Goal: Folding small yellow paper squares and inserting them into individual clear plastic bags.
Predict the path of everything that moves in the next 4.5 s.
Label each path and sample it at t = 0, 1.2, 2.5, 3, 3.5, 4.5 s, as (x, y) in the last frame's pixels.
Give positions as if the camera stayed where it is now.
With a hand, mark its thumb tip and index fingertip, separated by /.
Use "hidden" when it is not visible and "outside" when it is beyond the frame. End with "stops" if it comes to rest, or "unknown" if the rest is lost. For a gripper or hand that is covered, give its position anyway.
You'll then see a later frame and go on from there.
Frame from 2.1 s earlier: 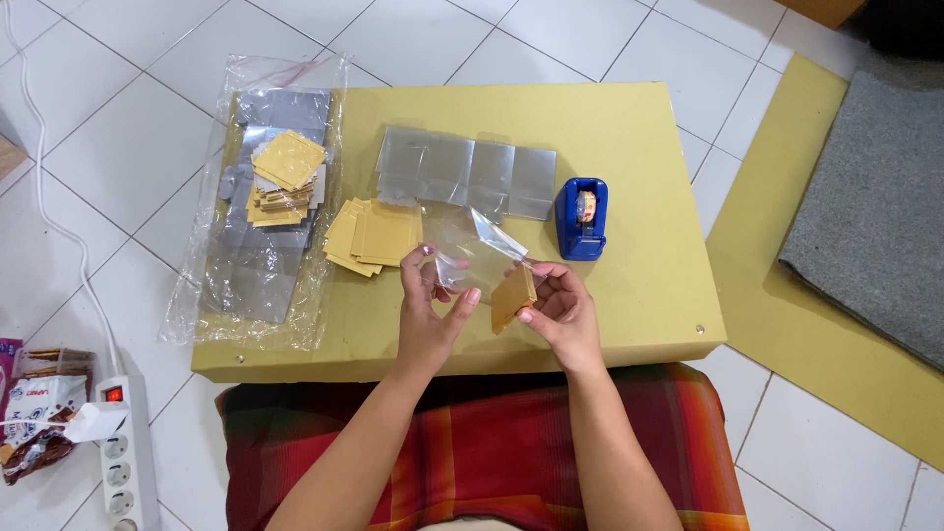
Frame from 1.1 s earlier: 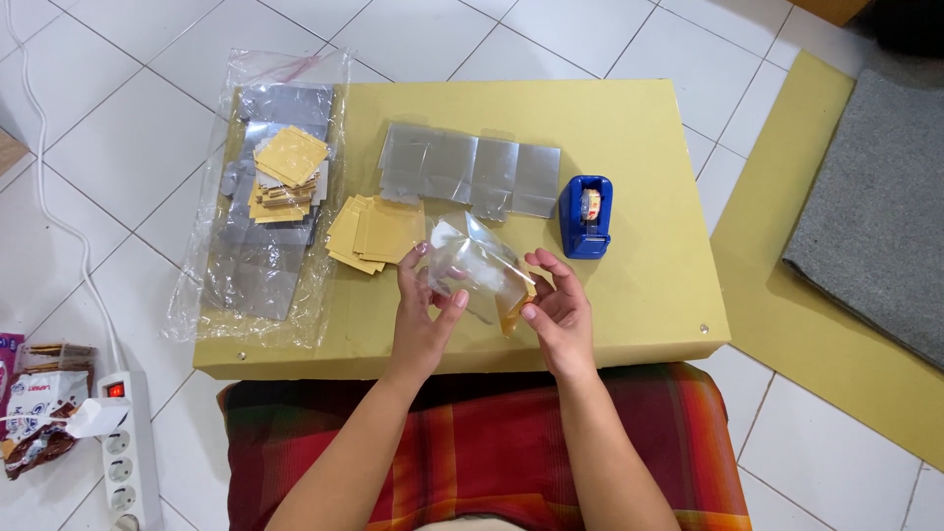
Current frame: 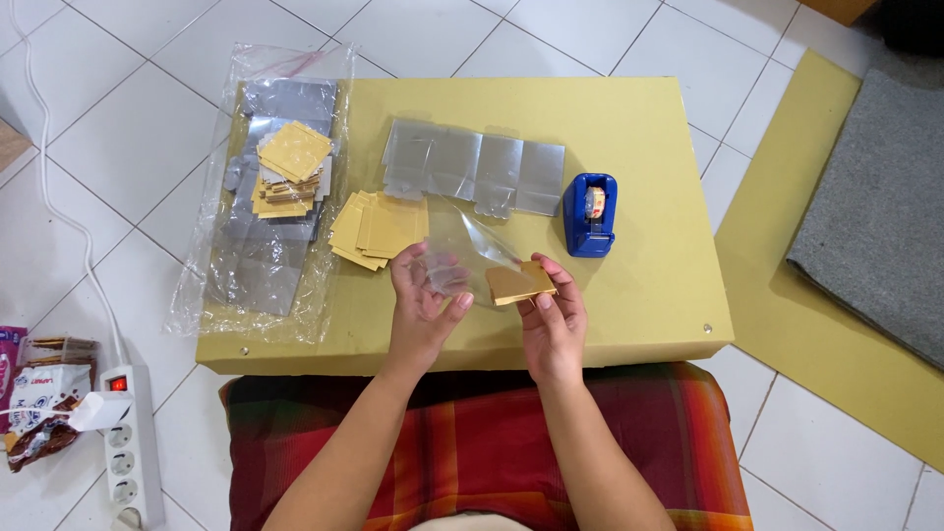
folded yellow paper square: (519, 282) (496, 300) (484, 271) (478, 272) (493, 282) (495, 285)
left hand: (473, 296)/(426, 246) (458, 282)/(432, 246) (464, 273)/(433, 239) (464, 272)/(436, 237) (468, 265)/(435, 227) (473, 437)/(459, 429)
right hand: (539, 295)/(545, 264) (514, 295)/(527, 294) (522, 284)/(501, 266) (504, 289)/(480, 254) (511, 270)/(490, 272) (505, 287)/(482, 281)

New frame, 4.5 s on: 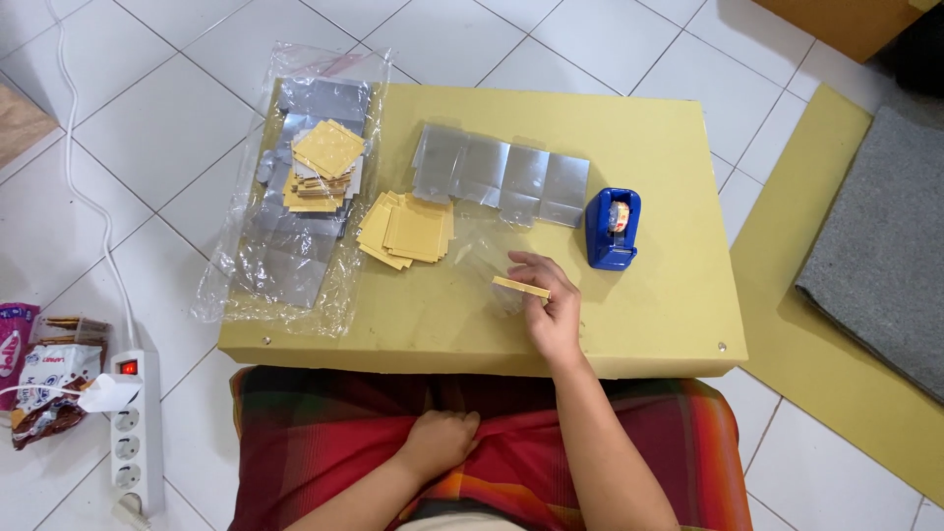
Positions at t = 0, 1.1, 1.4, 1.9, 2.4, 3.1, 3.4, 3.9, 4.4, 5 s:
clear plastic folding box: (494, 265) (485, 272) (484, 269) (471, 257) (458, 250) (464, 253) (479, 272) (477, 289) (488, 292) (492, 288)
folded yellow paper square: (521, 288) (512, 299) (513, 302) (507, 291) (516, 277) (506, 283) (507, 287) (501, 282) (500, 292) (501, 293)
left hand: (480, 440)/(467, 431) (488, 289)/(435, 257) (483, 284)/(437, 243) (478, 284)/(425, 245) (476, 288)/(418, 246) (478, 288)/(421, 249) (494, 312)/(427, 245) (504, 333)/(433, 267) (501, 340)/(457, 272) (496, 337)/(465, 266)
right hand: (531, 290)/(509, 283) (517, 298)/(493, 289) (523, 295)/(503, 292) (507, 298)/(509, 275) (541, 287)/(520, 260) (537, 289)/(534, 260) (546, 298)/(532, 268) (541, 292)/(539, 269) (530, 282)/(520, 273) (521, 285)/(507, 288)

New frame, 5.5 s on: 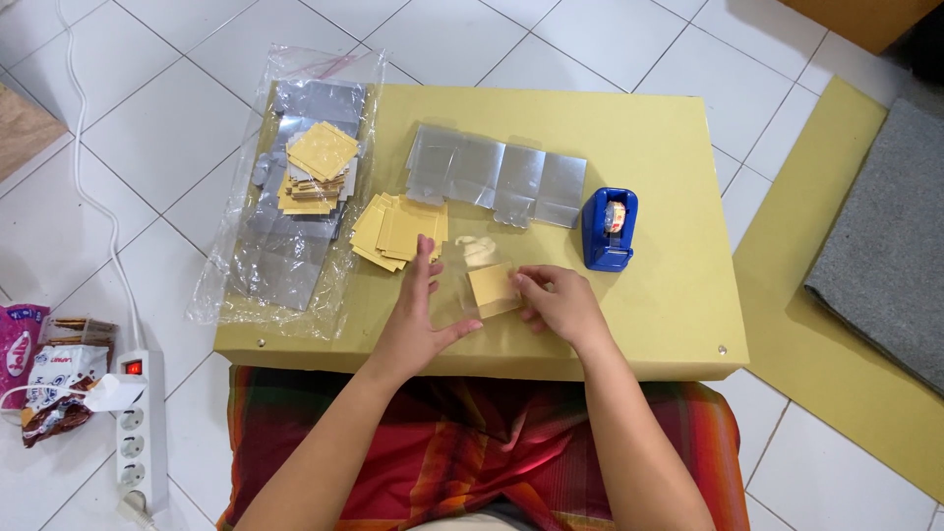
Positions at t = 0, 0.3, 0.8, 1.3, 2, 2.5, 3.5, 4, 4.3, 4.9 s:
clear plastic folding box: (487, 280) (490, 277) (495, 278) (496, 279) (499, 279) (498, 263) (493, 270) (495, 259) (489, 267) (487, 269)
folded yellow paper square: (493, 288) (496, 287) (502, 294) (500, 292) (504, 292) (502, 280) (502, 278) (507, 265) (497, 278) (506, 293)
left hand: (482, 324)/(420, 235) (441, 294)/(462, 283) (476, 285)/(485, 274) (456, 279)/(466, 277) (464, 281)/(470, 288) (453, 274)/(461, 263) (451, 287)/(441, 276) (506, 326)/(452, 229) (490, 318)/(449, 231) (478, 314)/(478, 278)
right hand: (514, 278)/(519, 274) (540, 255)/(539, 243) (489, 283)/(513, 243) (513, 264)/(518, 239) (543, 247)/(522, 250) (529, 301)/(526, 270) (522, 263)/(542, 266) (533, 261)/(540, 257) (520, 276)/(532, 274) (520, 294)/(531, 269)

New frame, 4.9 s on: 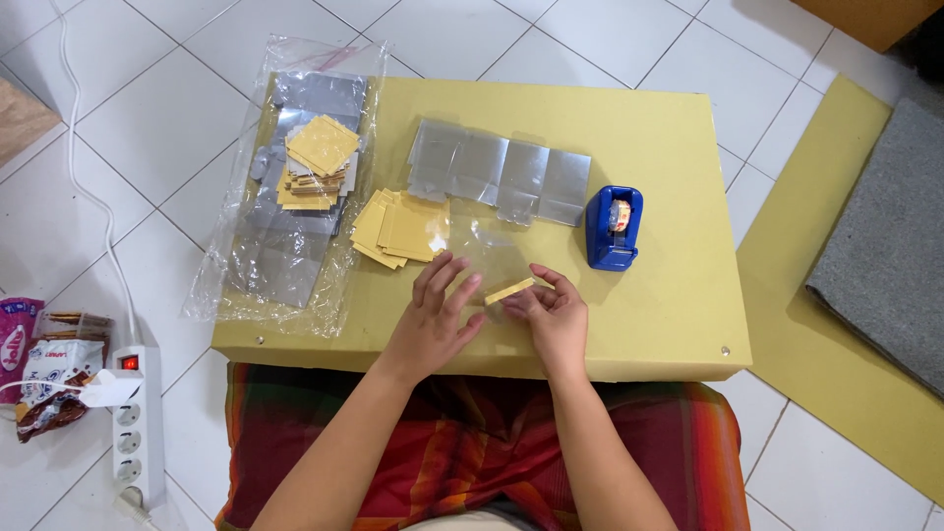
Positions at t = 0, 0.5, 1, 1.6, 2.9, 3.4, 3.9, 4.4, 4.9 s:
clear plastic folding box: (490, 267) (494, 270) (488, 278) (498, 306) (456, 265) (449, 265) (462, 264) (467, 257) (468, 259)
folded yellow paper square: (509, 291) (501, 282) (495, 288) (488, 306) (457, 256) (451, 263) (461, 265) (466, 263) (474, 262)
left hand: (480, 312)/(481, 276) (470, 295)/(508, 302) (472, 313)/(486, 326) (459, 302)/(471, 290) (456, 312)/(428, 233) (457, 273)/(439, 243) (461, 272)/(448, 255) (454, 272)/(452, 270) (459, 274)/(452, 277)
right hand: (523, 292)/(534, 266) (547, 287)/(530, 263) (537, 285)/(517, 260) (520, 284)/(508, 267) (496, 272)/(486, 263) (459, 272)/(464, 253) (477, 246)/(471, 259) (497, 261)/(491, 274) (503, 271)/(506, 275)

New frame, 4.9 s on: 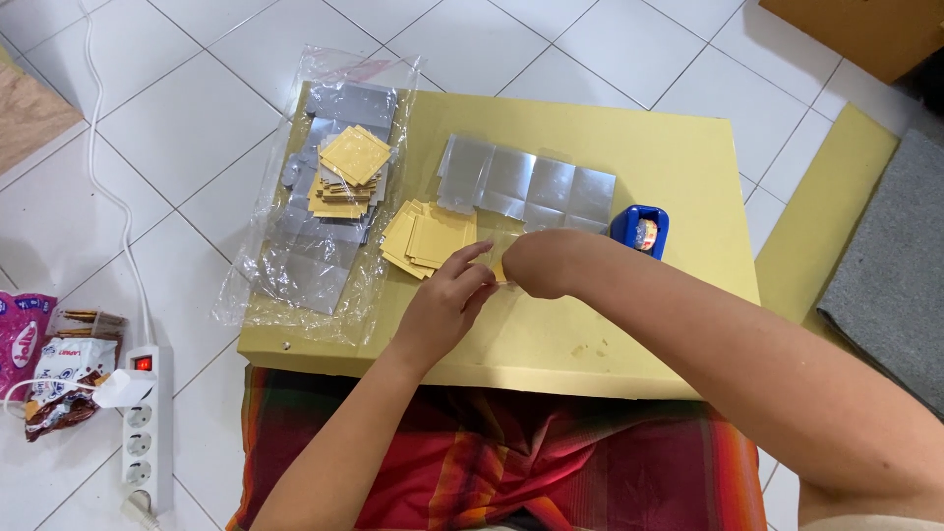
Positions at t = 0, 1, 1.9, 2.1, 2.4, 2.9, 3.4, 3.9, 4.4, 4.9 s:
clear plastic folding box: (497, 270) (501, 267) (498, 262) (499, 257) (505, 258) (520, 262) (524, 268) (525, 277) (528, 275) (536, 260)
left hand: (490, 285)/(484, 288) (498, 285)/(494, 283) (494, 297)/(501, 214) (501, 290)/(495, 210) (506, 289)/(498, 212) (498, 299)/(498, 230) (497, 303)/(499, 245) (504, 317)/(505, 256) (493, 317)/(497, 261) (491, 289)/(458, 242)
right hand: (529, 284)/(531, 287) (536, 283)/(538, 284) (535, 276)/(521, 276) (537, 258)/(506, 273) (535, 241)/(498, 236) (588, 254)/(601, 201) (540, 302)/(589, 204) (525, 324)/(545, 212) (524, 317)/(553, 209) (539, 285)/(578, 207)

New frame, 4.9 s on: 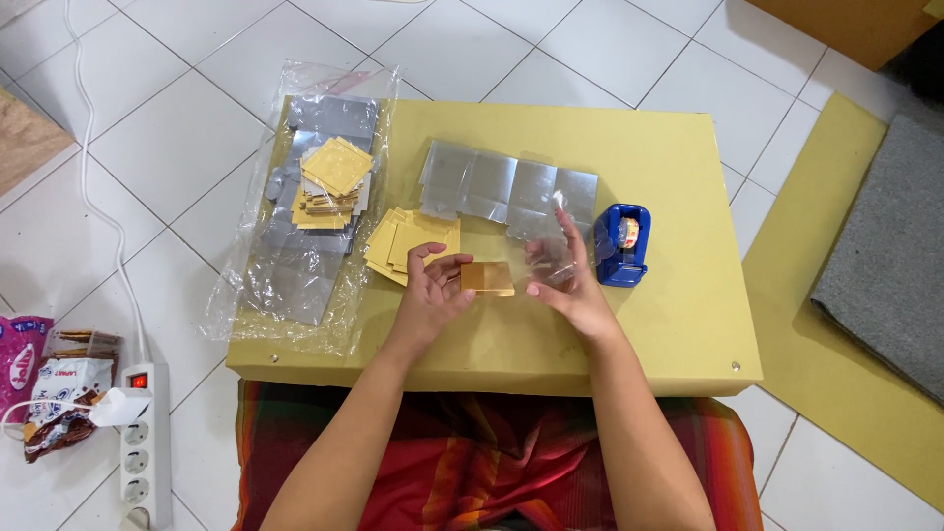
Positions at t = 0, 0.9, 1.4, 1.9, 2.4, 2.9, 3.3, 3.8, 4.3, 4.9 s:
left hand: (476, 298)/(442, 252) (462, 288)/(455, 267) (464, 284)/(459, 273) (469, 287)/(464, 278) (471, 289)/(466, 281) (472, 298)/(469, 274) (485, 313)/(465, 267) (486, 311)/(453, 273) (483, 310)/(472, 289) (459, 285)/(458, 284)
right hand: (524, 292)/(559, 212) (499, 306)/(546, 212) (504, 302)/(551, 213) (507, 303)/(551, 213) (508, 305)/(546, 215) (511, 303)/(555, 209) (507, 300)/(556, 207) (505, 304)/(555, 214) (504, 305)/(555, 215) (501, 312)/(548, 219)

